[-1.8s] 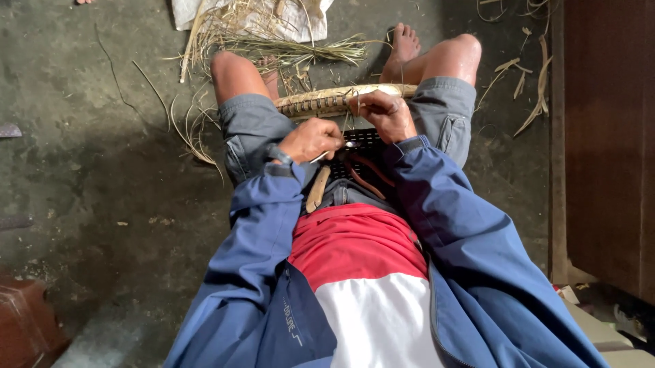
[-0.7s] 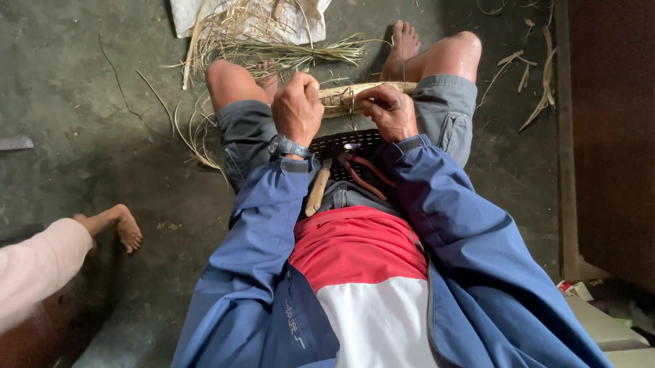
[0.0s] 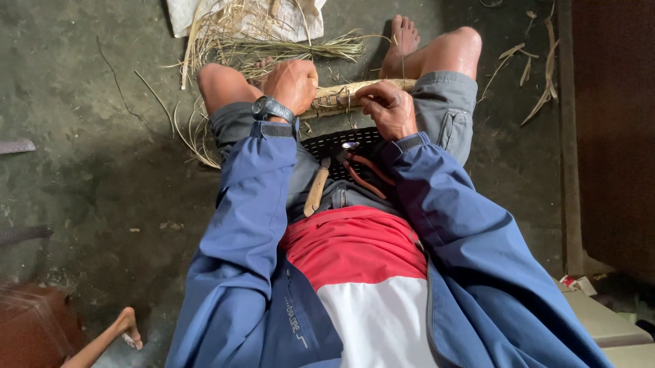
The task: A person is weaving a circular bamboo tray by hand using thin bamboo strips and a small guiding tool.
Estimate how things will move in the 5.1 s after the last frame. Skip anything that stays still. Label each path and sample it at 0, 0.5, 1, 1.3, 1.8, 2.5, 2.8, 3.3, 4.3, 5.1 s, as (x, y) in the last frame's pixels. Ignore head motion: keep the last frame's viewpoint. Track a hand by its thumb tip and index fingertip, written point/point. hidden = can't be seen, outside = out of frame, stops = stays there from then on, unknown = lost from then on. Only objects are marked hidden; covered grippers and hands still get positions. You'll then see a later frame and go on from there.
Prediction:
thin bamboo binding strip: (346, 96) (347, 93) (349, 94) (347, 92) (360, 71) (350, 93) (348, 94) (348, 96) (349, 88) (347, 100)
left hand: (300, 80)/(311, 91) (328, 82)/(331, 88) (348, 86)/(343, 94) (329, 100)/(340, 89) (337, 100)/(332, 89) (345, 100)/(332, 90) (345, 98)/(331, 89) (343, 98)/(332, 88) (333, 94)/(329, 86) (344, 98)/(339, 87)
right hand: (360, 100)/(357, 96) (362, 92)/(362, 88) (356, 94)/(354, 91) (363, 81)/(359, 86) (373, 68)/(364, 59) (358, 71)/(349, 82) (347, 79)/(344, 88) (351, 81)/(340, 89) (363, 61)/(365, 69) (347, 112)/(351, 111)

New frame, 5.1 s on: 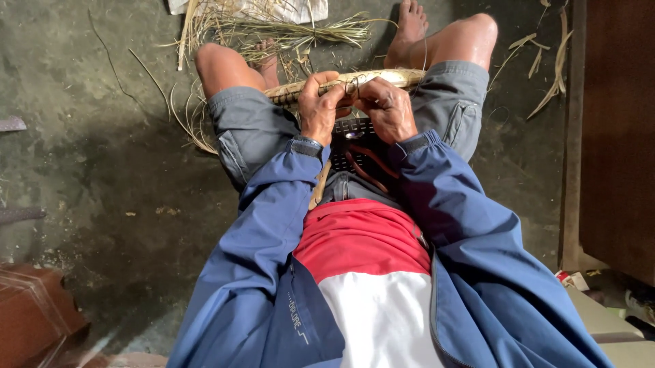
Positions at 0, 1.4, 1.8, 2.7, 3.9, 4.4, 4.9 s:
round woven bamboo tray: (348, 85) (354, 85) (356, 85) (348, 80) (344, 93) stops
thin bamboo binding strip: (354, 88) (358, 89) (356, 87) (346, 77) (346, 78) (345, 81) (346, 87)
left hand: (352, 86)/(346, 75) (345, 90)/(351, 82) (343, 84)/(346, 75) (332, 78)/(337, 66) (333, 82)/(340, 74) (334, 86)/(339, 76) (334, 88)/(335, 73)
right hand: (354, 101)/(359, 101) (366, 96)/(363, 96) (383, 96)/(380, 92) (342, 84)/(345, 86) (353, 102)/(349, 107) (352, 103)/(349, 106) (338, 94)/(342, 98)

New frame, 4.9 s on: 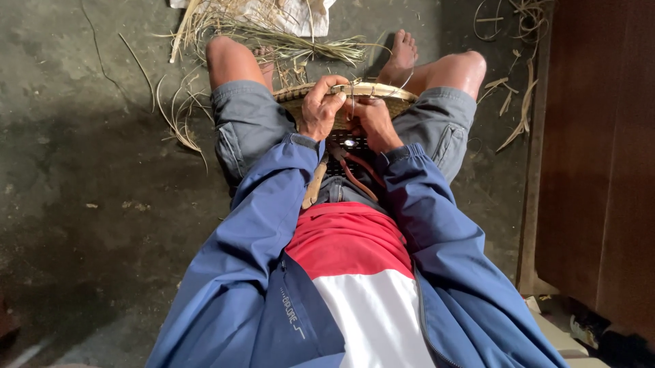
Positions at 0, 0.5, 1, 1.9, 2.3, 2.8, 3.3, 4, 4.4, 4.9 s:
red-handled pliers: (351, 167) (351, 167) (351, 167) (351, 167) (351, 167) (351, 167) (351, 167) (348, 162) (384, 186) (384, 123)
thin bamboo binding strip: (352, 95) (349, 95) (350, 98) (351, 98) (352, 97) (350, 98) (348, 102) (344, 101) (341, 93) (337, 89)
left hand: (342, 94)/(345, 80) (346, 91)/(343, 83) (346, 94)/(342, 83) (346, 98)/(344, 83) (346, 98)/(342, 85) (346, 99)/(339, 86) (335, 102)/(331, 97) (352, 100)/(350, 113) (349, 91)/(347, 105) (348, 90)/(344, 103)
right hand: (342, 101)/(345, 105) (342, 119)/(341, 118) (341, 119)/(342, 119) (344, 119)/(345, 122) (343, 116)/(346, 123) (344, 116)/(347, 125) (339, 121)/(344, 125) (349, 179)/(366, 168) (391, 198)/(407, 191) (369, 154)/(376, 147)

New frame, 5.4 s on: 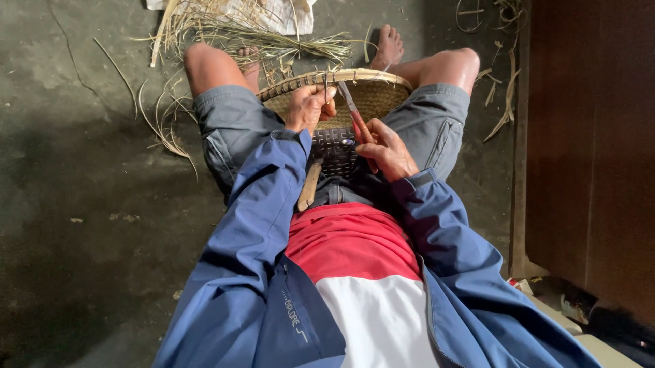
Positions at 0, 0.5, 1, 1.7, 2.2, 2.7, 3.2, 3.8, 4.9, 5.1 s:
round woven bamboo tray: (340, 102) (337, 102) (342, 102) (342, 103) (339, 102) (340, 101) (341, 102) (345, 103) (336, 88) (336, 90)
red-handled pliers: (356, 118) (352, 117) (355, 111) (356, 110) (353, 111) (353, 112) (353, 111) (396, 162) (354, 173) (354, 173)
left hand: (335, 89)/(334, 99) (331, 87)/(332, 96) (339, 89)/(338, 102) (340, 99)/(338, 101) (337, 99)/(337, 98) (339, 99)/(336, 99) (341, 99)/(337, 99) (340, 99)/(336, 99) (337, 104)/(337, 103) (341, 100)/(341, 108)
right hand: (355, 150)/(359, 143) (351, 147)/(353, 140) (351, 150)/(350, 126) (347, 150)/(346, 136) (347, 154)/(342, 136) (348, 149)/(344, 134) (346, 148)/(343, 135) (387, 182)/(389, 163) (328, 112)/(329, 117) (338, 116)/(341, 122)

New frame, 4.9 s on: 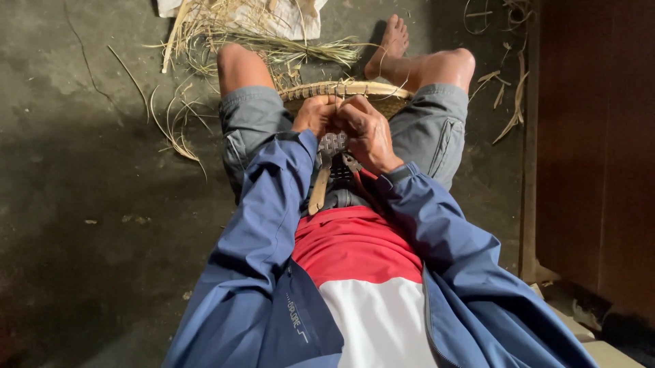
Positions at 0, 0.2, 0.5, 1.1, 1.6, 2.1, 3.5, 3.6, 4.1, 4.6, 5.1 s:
round woven bamboo tray: (346, 93) (346, 96) (340, 100) (346, 97) (347, 105) (345, 105) (356, 115) stops
thin bamboo binding strip: (343, 94) (346, 97) (346, 102) (347, 100) (344, 71) (342, 72) (353, 89) stops
left hand: (346, 109)/(347, 108) (351, 106)/(350, 114) (332, 94)/(323, 76) (337, 94)/(332, 91) (339, 94)/(335, 90) (345, 90)/(330, 90) (353, 108)/(351, 105) (351, 107)/(350, 105) (354, 107)/(349, 105) (353, 110)/(347, 105) (353, 111)/(344, 110)
right hand: (338, 118)/(340, 123) (348, 122)/(351, 127) (359, 130)/(353, 128) (366, 131)/(354, 127) (368, 67)/(352, 71) (349, 50)/(352, 60) (363, 101)/(364, 94) (359, 100)/(361, 95) (360, 104)/(359, 94) (363, 92)/(361, 92) (367, 81)/(367, 87)

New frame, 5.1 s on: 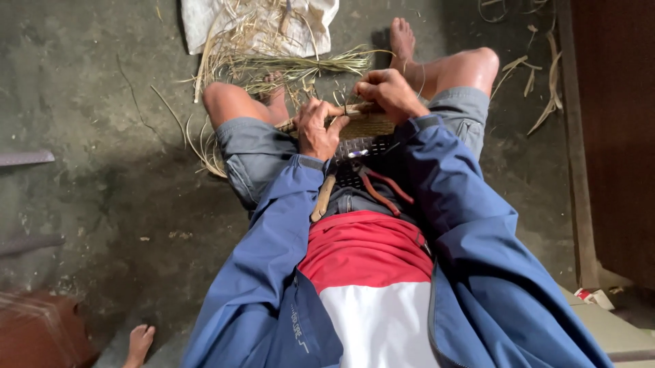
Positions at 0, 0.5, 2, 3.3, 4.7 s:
thin bamboo binding strip: (345, 94) (352, 93) (361, 78) (356, 91) (385, 72)
left hand: (347, 117)/(338, 117) (347, 116)/(337, 116) (349, 116)/(346, 108) (336, 124)/(331, 94) (348, 115)/(347, 107)
right hand: (357, 86)/(357, 92) (361, 87)/(360, 89) (366, 77)/(367, 89) (377, 92)/(361, 92) (401, 48)/(404, 49)

